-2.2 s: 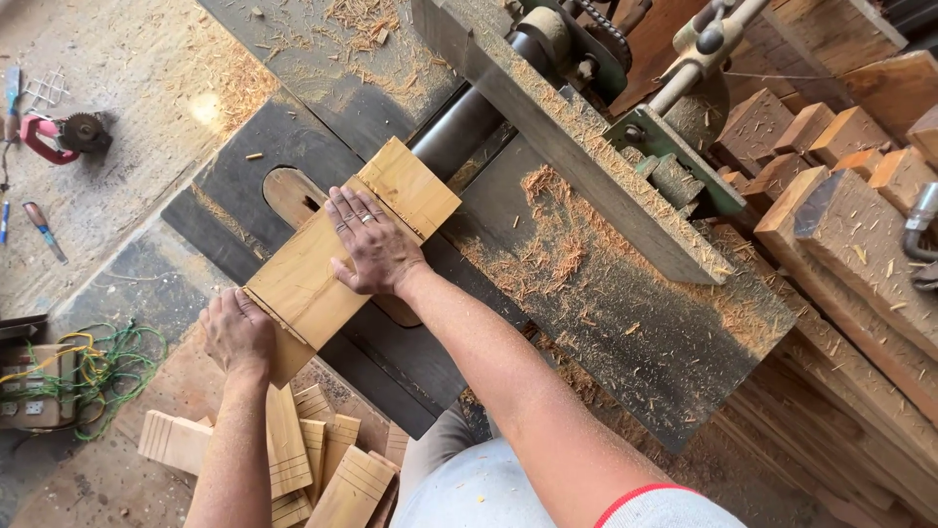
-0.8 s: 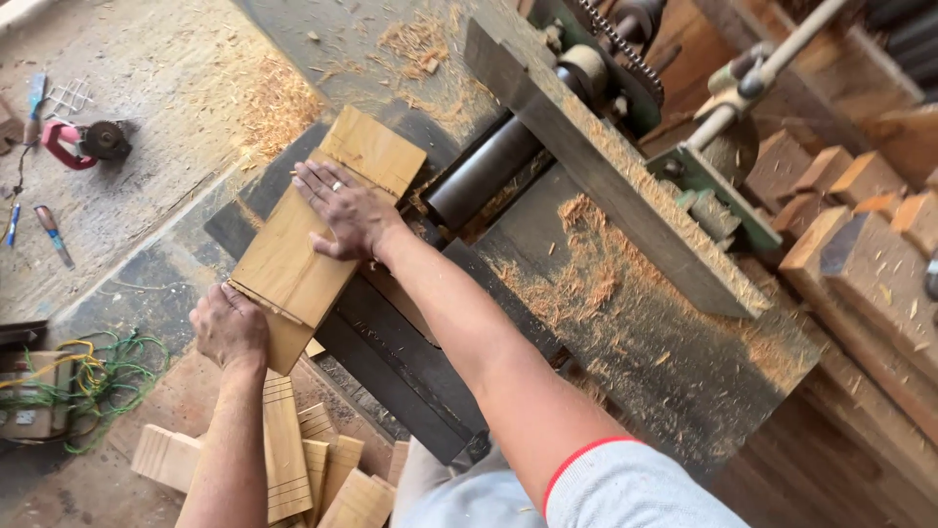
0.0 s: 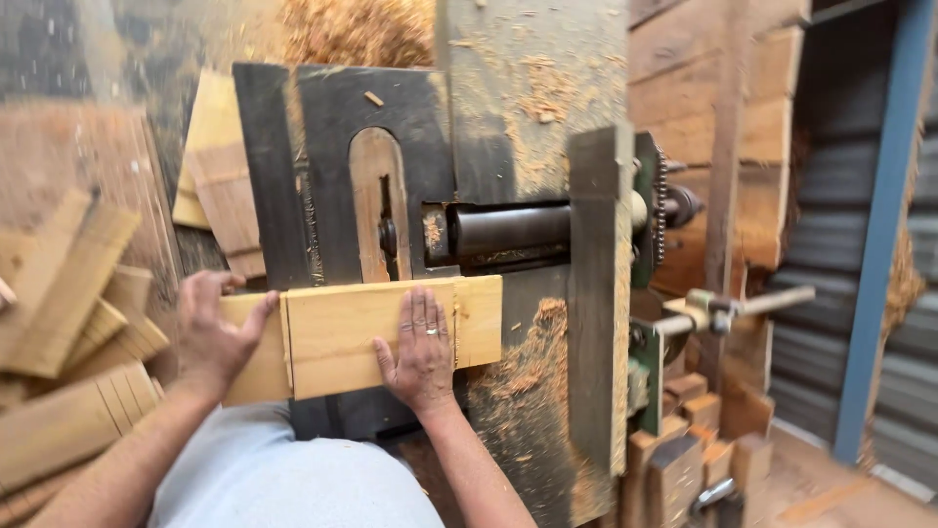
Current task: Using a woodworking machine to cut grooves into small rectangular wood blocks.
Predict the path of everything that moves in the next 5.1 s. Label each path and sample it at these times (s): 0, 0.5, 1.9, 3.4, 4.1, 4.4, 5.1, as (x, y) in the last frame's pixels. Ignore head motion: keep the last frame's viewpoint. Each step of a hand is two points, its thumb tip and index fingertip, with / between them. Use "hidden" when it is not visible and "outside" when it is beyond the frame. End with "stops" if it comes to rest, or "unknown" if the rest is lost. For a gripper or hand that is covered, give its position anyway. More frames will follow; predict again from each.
pale yellow grooved wood board: (359, 337) (352, 298) (359, 303) (364, 273) (371, 259) (372, 256) (371, 241)
left hand: (271, 299)/(238, 287) (265, 281)/(254, 294) (256, 260)/(246, 243) (252, 228)/(248, 224) (252, 212)/(248, 208) (252, 205)/(248, 202) (250, 193)/(246, 191)
right hand: (378, 338)/(412, 293) (385, 302)/(400, 258) (360, 300)/(392, 251) (363, 279)/(396, 227) (364, 265)/(396, 213) (366, 261)/(399, 207) (369, 249)/(400, 192)

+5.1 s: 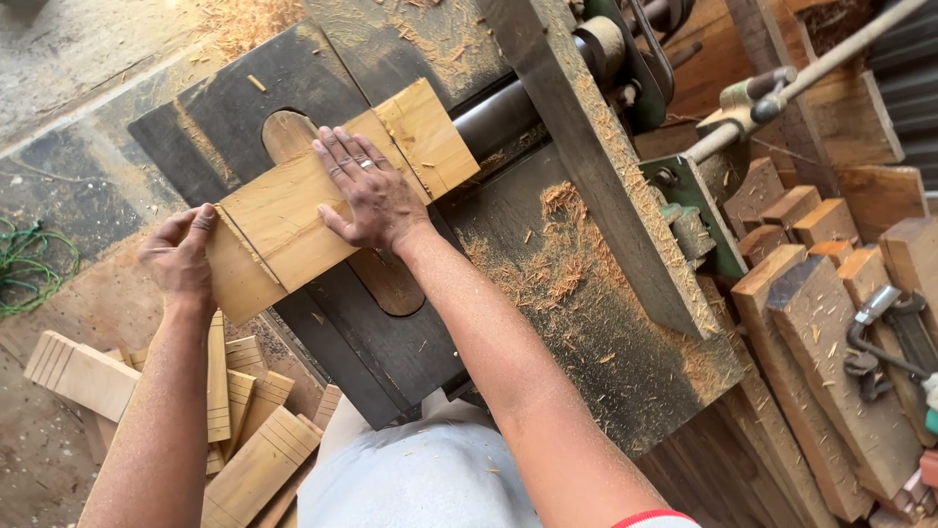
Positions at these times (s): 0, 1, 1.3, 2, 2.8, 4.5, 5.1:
pale yellow grooved wood board: (330, 201) (322, 178) (318, 174) (257, 180) outside (251, 181) (251, 181)
wide grooved wood board with dark streaks: (258, 469) (258, 469) (258, 469) (258, 469) (258, 469) outside outside
left hand: (206, 209)/(205, 210) (198, 194)/(197, 197) (195, 188)/(193, 191) (149, 233)/(144, 231) outside (276, 462)/(236, 494) (283, 512)/outside
right hand: (323, 205)/(319, 138) (314, 187)/(309, 114) (313, 184)/(307, 111) (242, 168)/(224, 106) (220, 370)/(205, 359) unknown

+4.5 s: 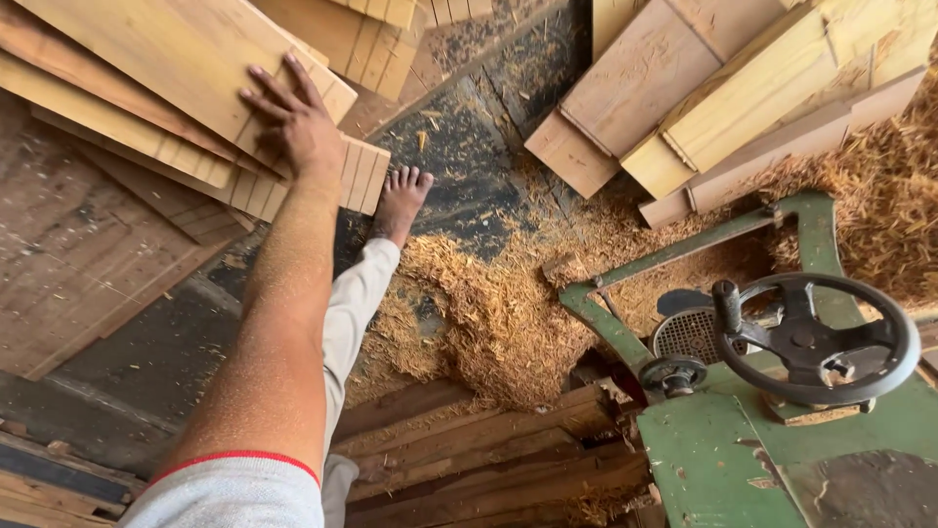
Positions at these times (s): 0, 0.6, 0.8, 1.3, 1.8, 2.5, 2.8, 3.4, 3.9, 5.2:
wide grooved wood board with dark streaks: (183, 59) (212, 50) (249, 65) (352, 215) (640, 410) (684, 390) (688, 374) (691, 366) (706, 364) (711, 345)
left hand: (334, 132)/(290, 65) (260, 179)/(204, 124) (155, 182)/(136, 138) outside/(28, 261) outside outside outside outside outside outside

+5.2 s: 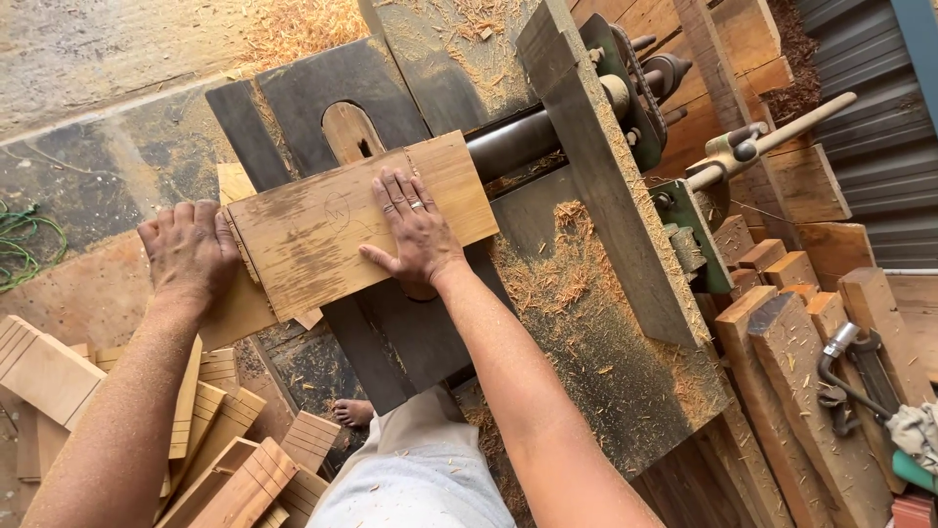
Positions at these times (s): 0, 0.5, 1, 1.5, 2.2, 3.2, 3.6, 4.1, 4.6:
wide grooved wood board with dark streaks: (337, 239) (332, 229) (334, 233) (333, 223) (326, 215) (318, 192) (314, 183) (298, 170) (366, 320)
left hand: (219, 219)/(211, 209) (217, 208)/(210, 206) (219, 221)/(213, 214) (215, 213)/(210, 206) (208, 201)/(200, 193) (198, 179)/(187, 175) (191, 168)/(180, 166) (170, 167)/(165, 167) (254, 314)/(246, 310)
right hand: (360, 250)/(379, 178) (356, 245)/(379, 175) (360, 246)/(377, 174) (357, 237)/(375, 165) (354, 225)/(371, 152) (350, 198)/(365, 129) (346, 185)/(359, 116) (329, 174)/(339, 103) (399, 327)/(410, 259)

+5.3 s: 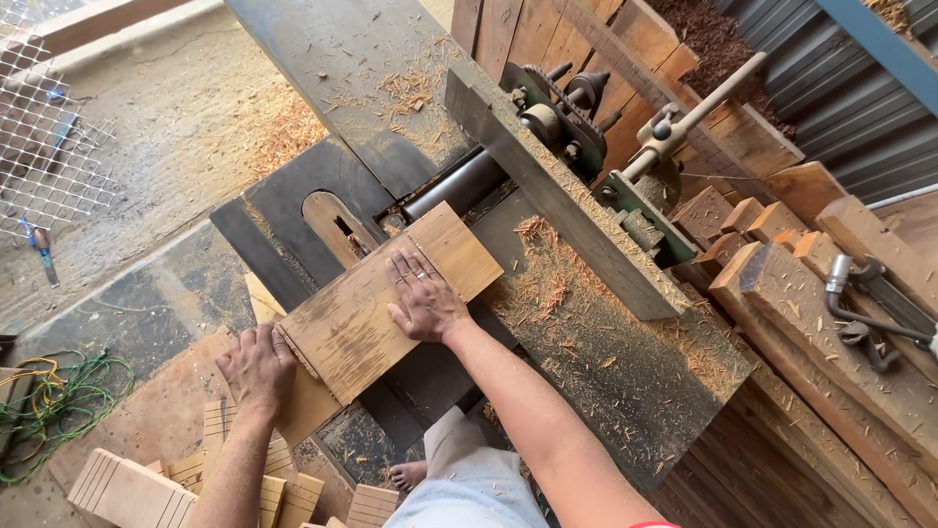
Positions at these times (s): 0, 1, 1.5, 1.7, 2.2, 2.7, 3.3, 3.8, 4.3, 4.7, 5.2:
wide grooved wood board with dark streaks: (369, 320) (357, 297) (355, 290) (353, 288) (349, 281) (338, 273) (330, 269) (320, 263) (306, 273) (369, 366) (394, 350)
left hand: (277, 333)/(269, 323) (259, 316)/(253, 310) (255, 307)/(250, 303) (254, 305)/(249, 302) (250, 298)/(246, 298) (239, 293)/(234, 295) (232, 284)/(225, 287) (223, 278)/(217, 284) (206, 301)/(201, 303) (277, 384)/(271, 385) (304, 361)/(296, 352)
right hand: (392, 304)/(392, 258) (371, 286)/(373, 237) (367, 279)/(370, 230) (366, 278)/(369, 229) (359, 273)/(363, 223) (349, 265)/(353, 216) (342, 260)/(346, 208) (333, 251)/(334, 200) (316, 257)/(313, 203) (381, 357)/(387, 298) (410, 343)/(423, 289)

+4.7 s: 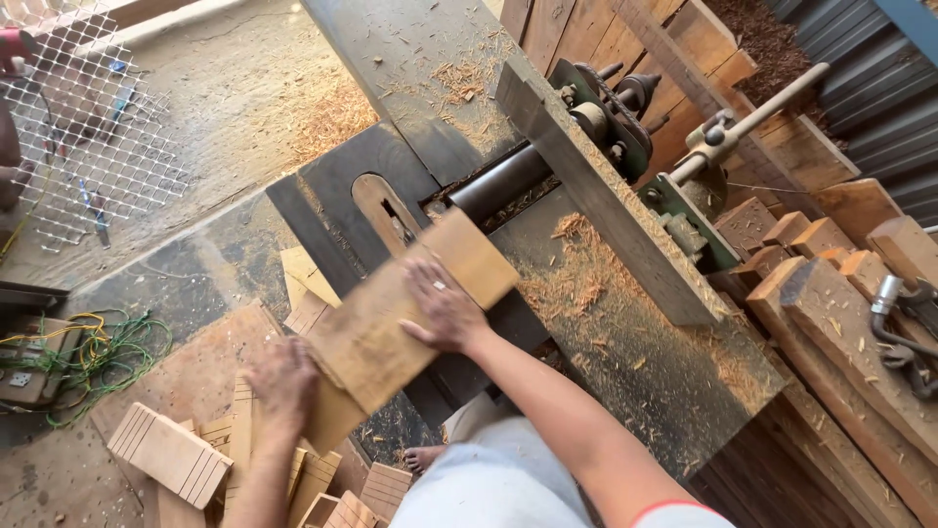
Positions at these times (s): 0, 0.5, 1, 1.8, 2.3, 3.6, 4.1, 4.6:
wide grooved wood board with dark streaks: (388, 331) (413, 318) (411, 308) (404, 301) (407, 289) (383, 247) (365, 231) (352, 240)
left hand: (301, 342)/(295, 343) (327, 322)/(320, 313) (324, 318)/(316, 310) (314, 309)/(294, 320) (310, 299)/(293, 313) (288, 261)/(269, 278) (269, 250)/(253, 266) (261, 265)/(247, 285)
right hand: (401, 323)/(409, 266) (429, 312)/(445, 260) (424, 300)/(436, 248) (418, 288)/(429, 236) (416, 280)/(427, 227) (392, 238)/(401, 187) (375, 223)/(380, 171) (362, 227)/(363, 176)

